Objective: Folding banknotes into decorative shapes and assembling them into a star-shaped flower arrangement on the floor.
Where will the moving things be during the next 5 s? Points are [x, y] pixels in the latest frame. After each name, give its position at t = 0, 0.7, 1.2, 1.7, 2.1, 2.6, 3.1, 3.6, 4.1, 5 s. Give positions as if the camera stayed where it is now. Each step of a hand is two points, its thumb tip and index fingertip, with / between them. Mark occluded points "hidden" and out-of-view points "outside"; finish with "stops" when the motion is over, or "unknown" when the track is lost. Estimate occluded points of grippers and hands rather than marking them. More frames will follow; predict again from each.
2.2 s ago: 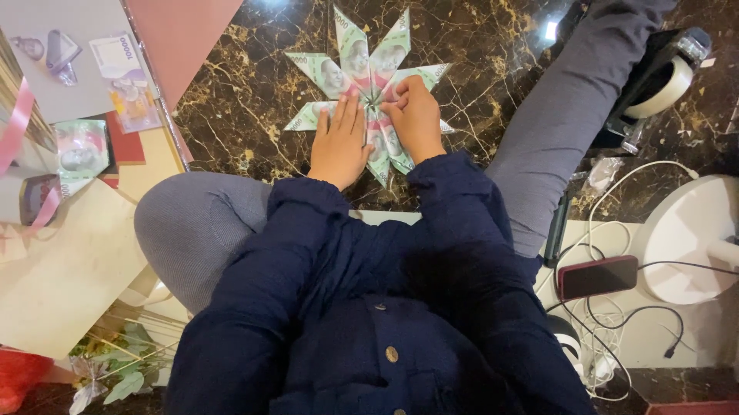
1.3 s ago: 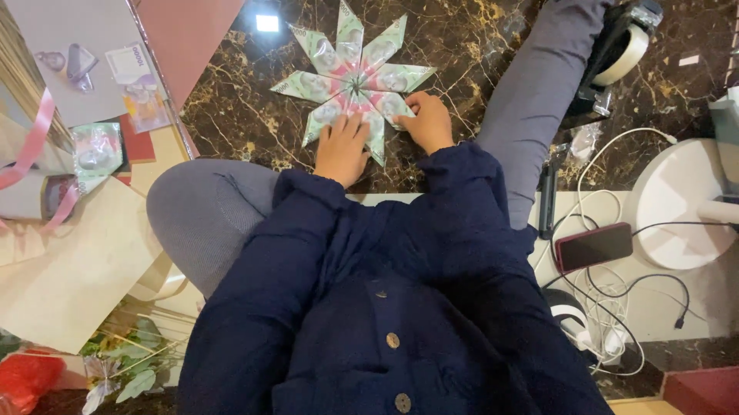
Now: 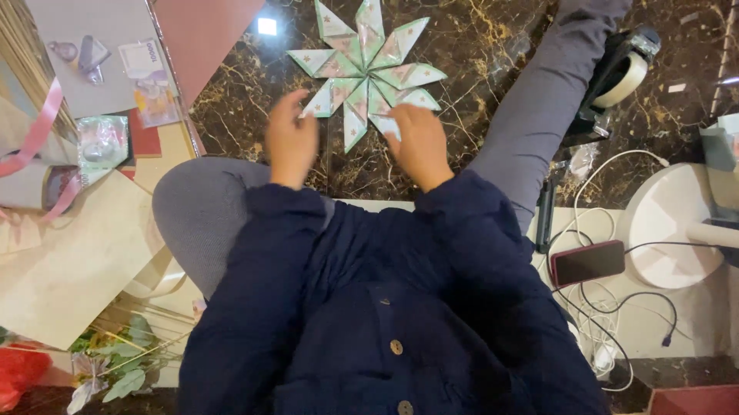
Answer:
star-shaped flower of folded green banknotes: [367, 75] [373, 107] stops
strip of clear tape: hidden hidden hidden hidden hidden [616, 117] [604, 132] [594, 145] [406, 157] [380, 152]
left hand: [310, 112]/[304, 92] [365, 133]/[365, 99] [369, 132]/[365, 97] [374, 125]/[363, 85] [338, 134]/[314, 91] [336, 131]/[312, 94] [336, 134]/[316, 98] [328, 134]/[304, 103] [381, 174]/[374, 138] [373, 166]/[375, 165]
right hand: [385, 135]/[390, 112] [380, 130]/[381, 96] [374, 130]/[375, 96] [591, 83]/[606, 60] [632, 105]/[636, 102] [633, 114]/[649, 108] [607, 137]/[620, 131] [597, 150]/[614, 140] [423, 152]/[424, 145] [386, 141]/[391, 136]

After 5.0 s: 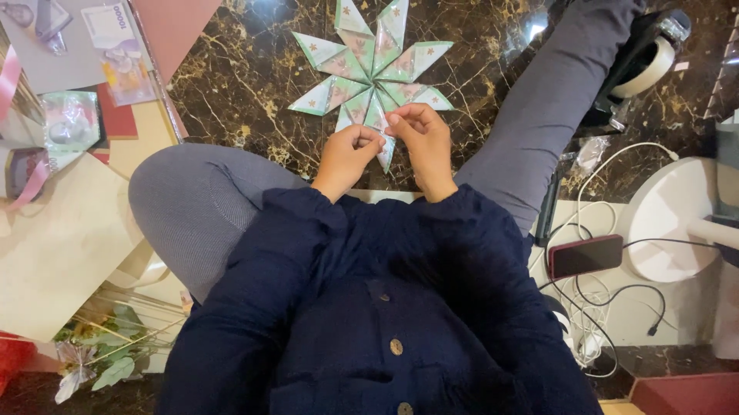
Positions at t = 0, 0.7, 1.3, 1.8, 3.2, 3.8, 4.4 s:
strip of clear tape: [385, 129] [377, 94] [376, 92] [376, 92] hidden hidden hidden
left hand: [376, 143]/[379, 143] [377, 108]/[358, 105] [377, 107]/[357, 106] [375, 110]/[358, 107] [389, 145]/[375, 114] [374, 173]/[363, 136] [356, 135]/[355, 114]
right hand: [392, 117]/[397, 112] [377, 83]/[380, 77] [373, 80]/[377, 79] [373, 82]/[381, 66] [379, 71]/[383, 65] [612, 50]/[630, 28] [647, 83]/[655, 76]

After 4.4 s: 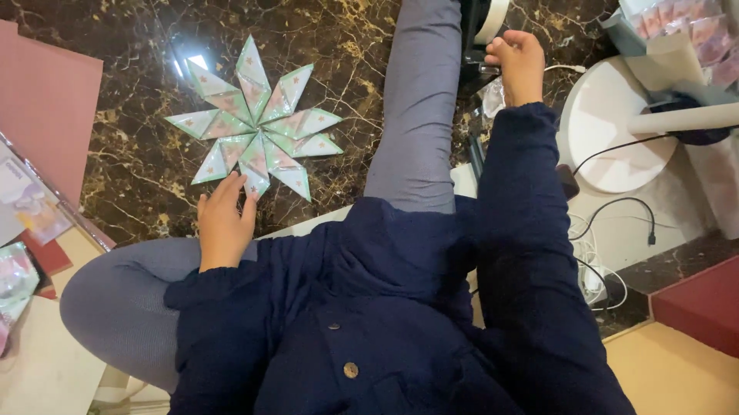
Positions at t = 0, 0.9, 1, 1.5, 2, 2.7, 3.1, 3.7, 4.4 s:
strip of clear tape: hidden [490, 69] [489, 72] [492, 72] [494, 94] [274, 201] [272, 193] [261, 175] [260, 139]
left hand: [253, 197]/[245, 179] [252, 194]/[246, 177] [252, 195]/[246, 177] [253, 194]/[246, 176] [246, 196]/[237, 182] [276, 206]/[267, 198] [265, 197]/[259, 201] [245, 177]/[248, 177] [249, 143]/[247, 148]
right hand: [501, 43]/[507, 33] [493, 80]/[505, 60] [491, 81]/[503, 62] [492, 79]/[503, 68] [496, 97]/[503, 79] [301, 203]/[284, 198] [303, 183]/[296, 158] [273, 166]/[277, 164] [271, 131]/[281, 133]

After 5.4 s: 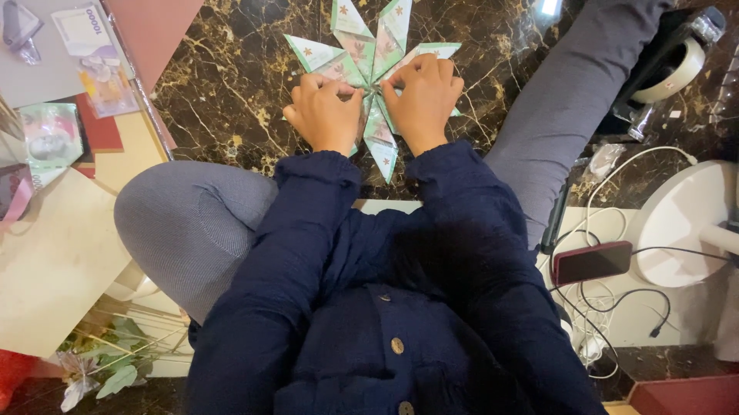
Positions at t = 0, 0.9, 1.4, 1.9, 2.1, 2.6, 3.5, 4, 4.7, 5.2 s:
star-shaped flower of folded green banknotes: [372, 88] [372, 88] [372, 88] [372, 88] [372, 88] [388, 86] [488, 167] [412, 30] [404, 42] [387, 65]
left hand: [358, 90]/[351, 98] [350, 95]/[337, 90] [358, 93]/[338, 90] [353, 98]/[331, 54] [353, 97]/[323, 56] [334, 111]/[323, 97] [311, 174]/[258, 47] [289, 52]/[278, 36] [351, 93]/[327, 80] [358, 106]/[329, 93]
right hand: [387, 80]/[397, 89] [389, 86]/[400, 83] [386, 85]/[403, 80] [371, 97]/[393, 52] [378, 94]/[398, 49] [374, 169]/[393, 98] [506, 159]/[513, 115] [477, 70]/[491, 44] [416, 97]/[441, 88] [409, 123]/[416, 102]

